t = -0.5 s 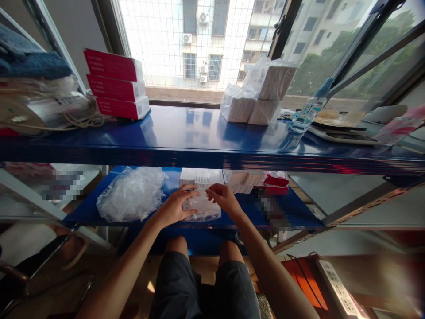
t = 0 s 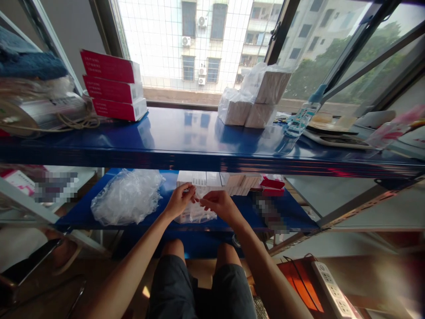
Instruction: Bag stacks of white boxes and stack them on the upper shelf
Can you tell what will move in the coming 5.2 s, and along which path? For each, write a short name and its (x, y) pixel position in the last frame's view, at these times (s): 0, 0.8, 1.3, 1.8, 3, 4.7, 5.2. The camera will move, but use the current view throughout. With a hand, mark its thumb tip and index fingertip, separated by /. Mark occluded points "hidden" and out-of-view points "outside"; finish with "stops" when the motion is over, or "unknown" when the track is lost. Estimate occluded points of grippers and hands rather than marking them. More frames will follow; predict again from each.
bagged stack of white boxes: (198, 211) (196, 212) (197, 210) (194, 212) (238, 80) (243, 87) (247, 86)
left hand: (198, 188)/(196, 194) (190, 202)/(192, 205) (184, 207)/(182, 211) (186, 222)/(182, 200) (239, 106)/(226, 72) (236, 110)/(239, 87) (243, 107)/(236, 86)
right hand: (200, 200)/(201, 204) (197, 200)/(196, 198) (212, 195)/(215, 200) (205, 228)/(207, 206) (230, 74)/(257, 64) (243, 90)/(251, 68) (247, 92)/(256, 68)

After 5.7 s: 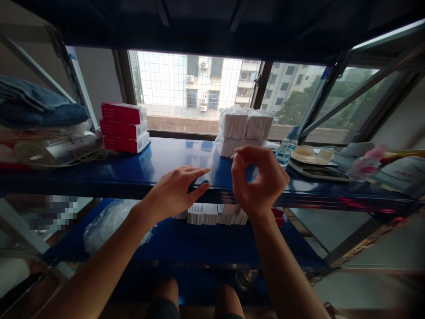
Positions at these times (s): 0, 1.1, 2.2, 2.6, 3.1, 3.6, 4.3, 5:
clear plastic bag: hidden hidden hidden (157, 249) (181, 263) (192, 240) (189, 249) (196, 240)
left hand: (208, 184)/(212, 168) (164, 237)/(170, 234) (113, 238)/(115, 228) (163, 242)/(171, 239) (174, 256)/(179, 254) (169, 232)/(175, 228) (172, 240)/(190, 215) (185, 233)/(179, 241)
right hand: (237, 158)/(234, 154) (176, 232)/(174, 235) (175, 234)/(174, 237) (178, 234)/(190, 213) (194, 231)/(199, 213) (215, 230)/(217, 231) (199, 249)/(190, 247) (215, 247)/(211, 251)

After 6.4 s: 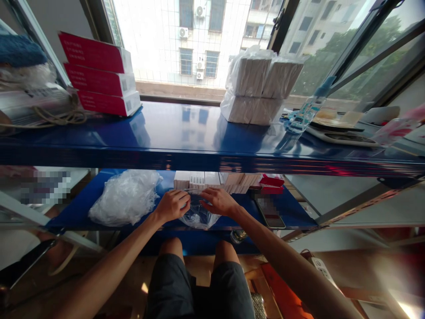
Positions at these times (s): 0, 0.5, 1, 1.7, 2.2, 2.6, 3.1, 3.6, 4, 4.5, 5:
clear plastic bag: (199, 214) (192, 209) (196, 223) (196, 223) (196, 223) (196, 223) (196, 211) (198, 196) (202, 199) (201, 206) (198, 208)
stack of white boxes: (181, 180) (180, 179) (179, 177) (200, 207) (200, 203) (197, 194) (196, 202) (197, 199) (200, 200) (200, 207) (198, 209)
left hand: (188, 199)/(193, 198) (188, 182)/(183, 174) (173, 166)/(173, 166) (185, 189)/(188, 197) (179, 209)/(185, 190) (182, 205)/(181, 177) (174, 202)/(177, 188) (175, 183)/(173, 189) (195, 190)/(194, 181) (200, 191)/(199, 180) (200, 194)/(202, 186)
right hand: (201, 201)/(201, 199) (191, 182)/(191, 183) (205, 166)/(198, 168) (218, 191)/(210, 205) (219, 207)/(216, 192) (211, 209)/(215, 180) (220, 203)/(219, 190) (228, 184)/(225, 177) (215, 191)/(205, 184) (205, 193)/(204, 192) (201, 194)/(201, 187)

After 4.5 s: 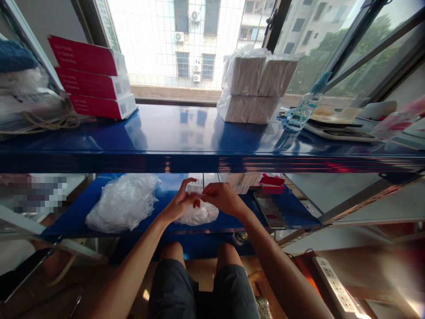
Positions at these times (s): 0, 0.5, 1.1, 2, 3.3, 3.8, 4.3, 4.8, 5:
clear plastic bag: (199, 209) (197, 211) (199, 209) (196, 213) (208, 97) (209, 101) (208, 99) (213, 105) (213, 105)
stack of white boxes: (199, 210) (197, 212) (199, 211) (196, 213) (210, 103) (209, 105) (209, 102) (215, 107) (215, 107)
left hand: (199, 193)/(198, 182) (199, 196)/(201, 188) (190, 201)/(192, 200) (184, 224)/(177, 216) (216, 133)/(201, 94) (205, 116)/(203, 109) (209, 118)/(201, 113) (175, 200)/(180, 198) (171, 206)/(175, 205)
right hand: (204, 196)/(202, 194) (200, 197)/(200, 189) (209, 192)/(207, 192) (206, 226)/(208, 208) (206, 106)/(227, 85) (208, 109)/(206, 99) (217, 94)/(209, 87) (196, 193)/(193, 194) (179, 200)/(178, 204)

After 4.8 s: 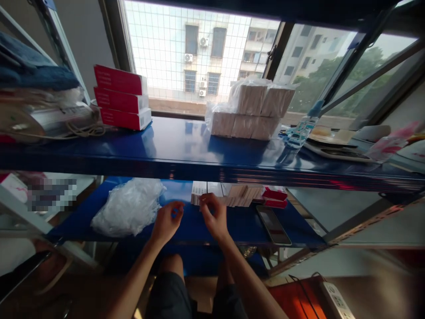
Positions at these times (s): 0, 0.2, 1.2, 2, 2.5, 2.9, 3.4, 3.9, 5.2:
clear plastic bag: hidden hidden (154, 200) (196, 211) (196, 226) (196, 223) (203, 220) (209, 216) (207, 222)
left hand: (181, 207)/(186, 206) (175, 214)/(179, 213) (171, 204)/(173, 203) (174, 222)/(179, 192) (169, 237)/(187, 202) (183, 218)/(183, 215) (170, 220)/(182, 209) (186, 211)/(195, 201) (189, 225)/(194, 216)
right hand: (203, 201)/(199, 202) (184, 208)/(183, 212) (191, 206)/(190, 202) (218, 225)/(218, 201) (219, 219)/(216, 218) (208, 216)/(207, 219) (224, 237)/(220, 234) (219, 222)/(218, 205) (216, 236)/(209, 216)

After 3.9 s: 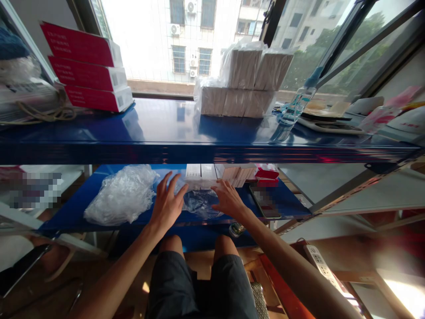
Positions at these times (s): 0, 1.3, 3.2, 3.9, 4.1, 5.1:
clear plastic bag: (199, 198) (199, 205) (200, 214) stops
stack of white boxes: (193, 173) (193, 173) (190, 171) (208, 201) (206, 204) (203, 200)
left hand: (179, 196)/(188, 186) (184, 209)/(189, 200) (162, 170)/(164, 167) (195, 191)/(189, 180) (192, 190)/(190, 184) (187, 209)/(186, 192)
right hand: (213, 203)/(212, 188) (211, 217)/(204, 199) (192, 164)/(198, 154) (221, 192)/(223, 184) (219, 192)/(218, 188) (214, 208)/(221, 186)

